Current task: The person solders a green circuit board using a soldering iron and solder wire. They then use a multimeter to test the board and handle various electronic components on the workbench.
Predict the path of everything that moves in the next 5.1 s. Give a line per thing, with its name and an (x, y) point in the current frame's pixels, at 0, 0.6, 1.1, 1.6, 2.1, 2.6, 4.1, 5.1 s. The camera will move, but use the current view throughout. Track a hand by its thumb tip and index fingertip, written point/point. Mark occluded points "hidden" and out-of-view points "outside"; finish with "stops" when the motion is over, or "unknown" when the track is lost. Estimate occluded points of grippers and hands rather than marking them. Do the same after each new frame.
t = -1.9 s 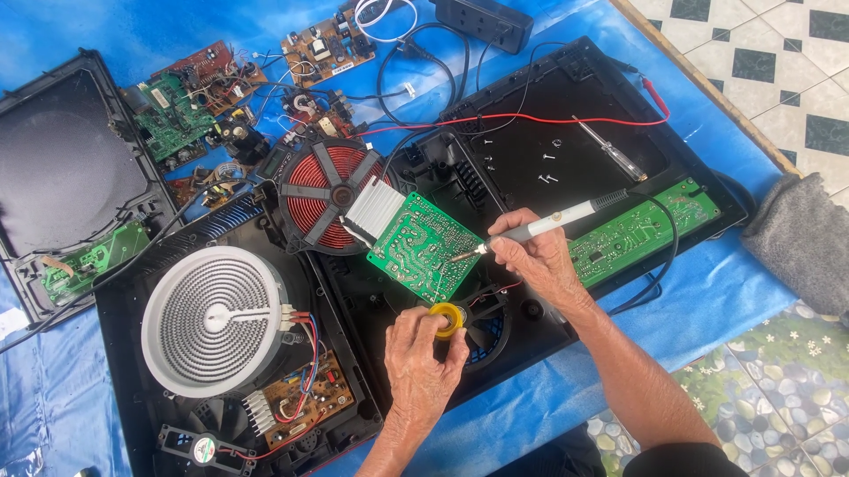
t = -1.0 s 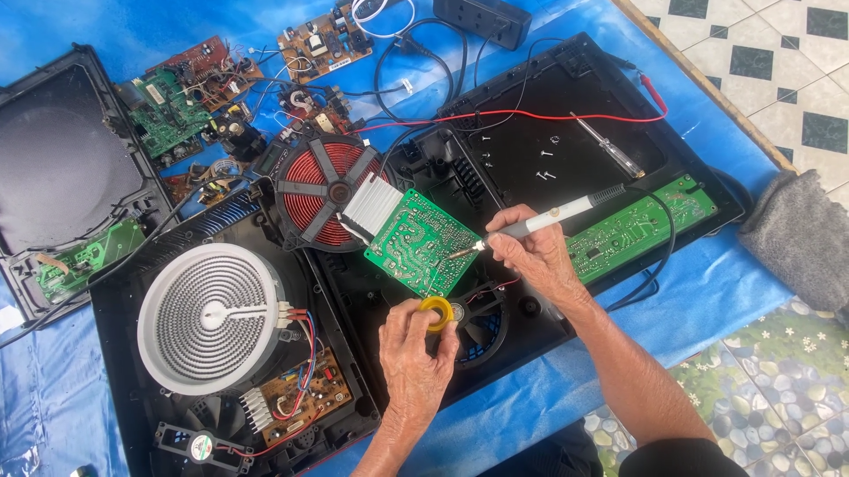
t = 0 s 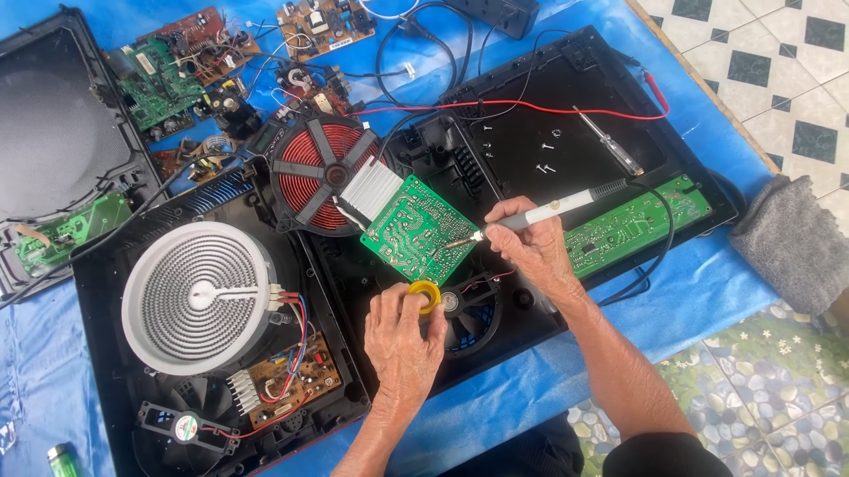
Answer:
white and grey soldering iron: (540, 213) (541, 214) (542, 213) (544, 214) (542, 215) (543, 216) (547, 240) (548, 243)
right hand: (489, 227)/(486, 221) (485, 226)/(486, 222) (487, 225)/(489, 221) (489, 225)/(489, 219) (488, 226)/(489, 222) (487, 229)/(490, 225) (480, 238)/(489, 239) (481, 237)/(491, 240)

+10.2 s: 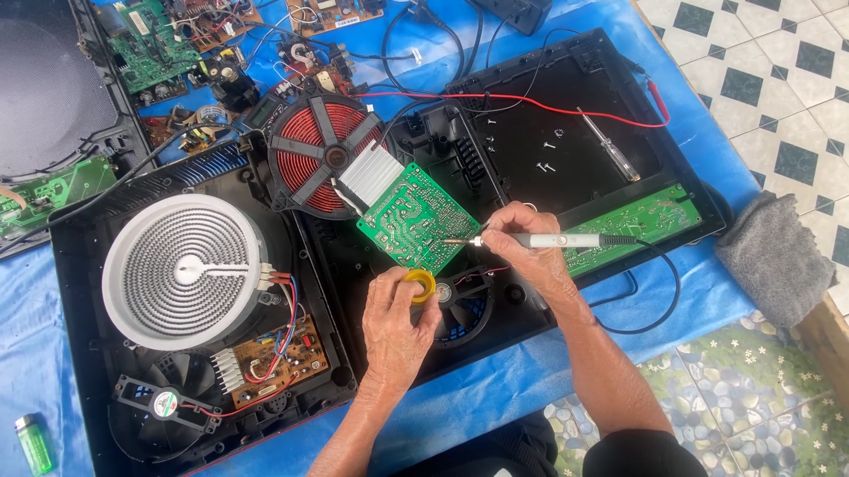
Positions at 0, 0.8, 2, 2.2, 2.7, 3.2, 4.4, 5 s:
white and grey soldering iron: (545, 240) (546, 239) (548, 238) (546, 239) (554, 242) (538, 265) (558, 235) (553, 216)
yellow solder wire spool: (418, 285) (417, 285) (418, 286) (419, 286) (428, 292) (441, 304) (413, 296) (411, 274)
left hand: (432, 292)/(420, 297) (431, 291)/(418, 294) (435, 294)/(420, 298) (435, 294)/(421, 298) (445, 303)/(431, 303) (457, 315)/(440, 309) (428, 308)/(410, 305) (426, 285)/(410, 284)
right hand: (479, 230)/(488, 235) (479, 229)/(489, 236) (482, 227)/(493, 233) (480, 228)/(491, 233) (494, 225)/(492, 219) (470, 260)/(469, 254) (490, 233)/(501, 211) (491, 220)/(501, 204)

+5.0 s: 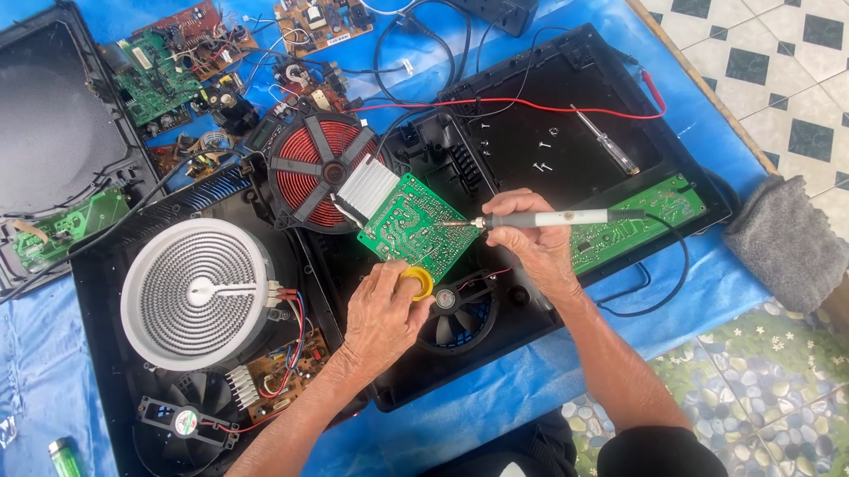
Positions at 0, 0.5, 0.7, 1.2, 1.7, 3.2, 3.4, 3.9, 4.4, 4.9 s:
white and grey soldering iron: (550, 219) (544, 214) (542, 216) (540, 217) (539, 216) (537, 217) (536, 217) (535, 222) stops
right hand: (488, 227)/(498, 210) (487, 226)/(491, 214) (484, 227)/(487, 217) (482, 227)/(488, 219) (483, 226)/(489, 218) (482, 228)/(486, 220) (482, 229)/(486, 220) (480, 233)/(485, 227) stops

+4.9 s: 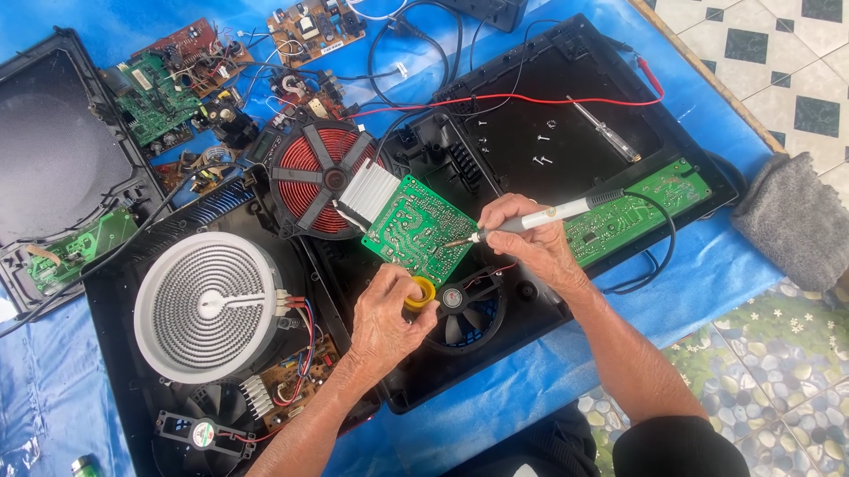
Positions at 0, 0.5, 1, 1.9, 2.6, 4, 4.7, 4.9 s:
white and grey soldering iron: (536, 219) (535, 220) (536, 219) (536, 217) (536, 218) (559, 206) (580, 185) (584, 185)
yellow solder wire spool: (419, 293) (417, 293) (416, 290) (416, 291) (417, 291) (418, 289) (428, 290) (443, 276)
left hand: (433, 301)/(416, 303) (431, 301)/(414, 303) (430, 298)/(412, 302) (432, 299)/(414, 303) (433, 300)/(415, 302) (433, 300)/(416, 302) (442, 299)/(424, 301) (456, 284)/(440, 287)
right hand: (484, 234)/(489, 228) (484, 235)/(490, 229) (483, 236)/(489, 229) (483, 233)/(488, 227) (483, 235)/(488, 228) (510, 205)/(511, 201) (540, 188)/(536, 181) (550, 184)/(543, 179)

